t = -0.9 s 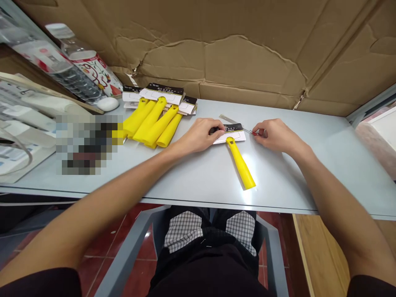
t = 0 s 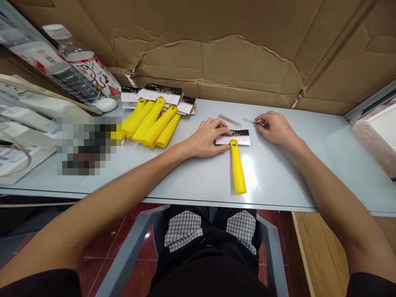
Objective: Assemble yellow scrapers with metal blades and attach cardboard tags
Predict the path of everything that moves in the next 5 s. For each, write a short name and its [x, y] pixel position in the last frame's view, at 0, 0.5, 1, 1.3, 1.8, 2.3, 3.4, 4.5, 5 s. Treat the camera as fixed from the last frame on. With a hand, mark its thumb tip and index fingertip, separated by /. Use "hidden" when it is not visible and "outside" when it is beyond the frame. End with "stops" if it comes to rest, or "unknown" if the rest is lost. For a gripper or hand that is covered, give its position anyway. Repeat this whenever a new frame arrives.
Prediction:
yellow scraper with cardboard tag: [236, 159] [237, 157] [234, 151] [233, 150] [237, 144] [236, 150] [236, 146] stops
left hand: [229, 147]/[231, 137] [228, 145]/[234, 135] [226, 137]/[229, 124] [227, 137]/[226, 123] [226, 130]/[218, 108] [228, 138]/[231, 132] [218, 159]/[215, 143] [216, 160]/[214, 144] [202, 170]/[204, 156]
right hand: [259, 126]/[254, 123] [244, 134]/[242, 130] [237, 153]/[234, 148] [233, 154]/[228, 148] [238, 154]/[236, 138] [234, 154]/[231, 143] [246, 158]/[252, 140] [246, 159]/[251, 143] [247, 160]/[251, 143]

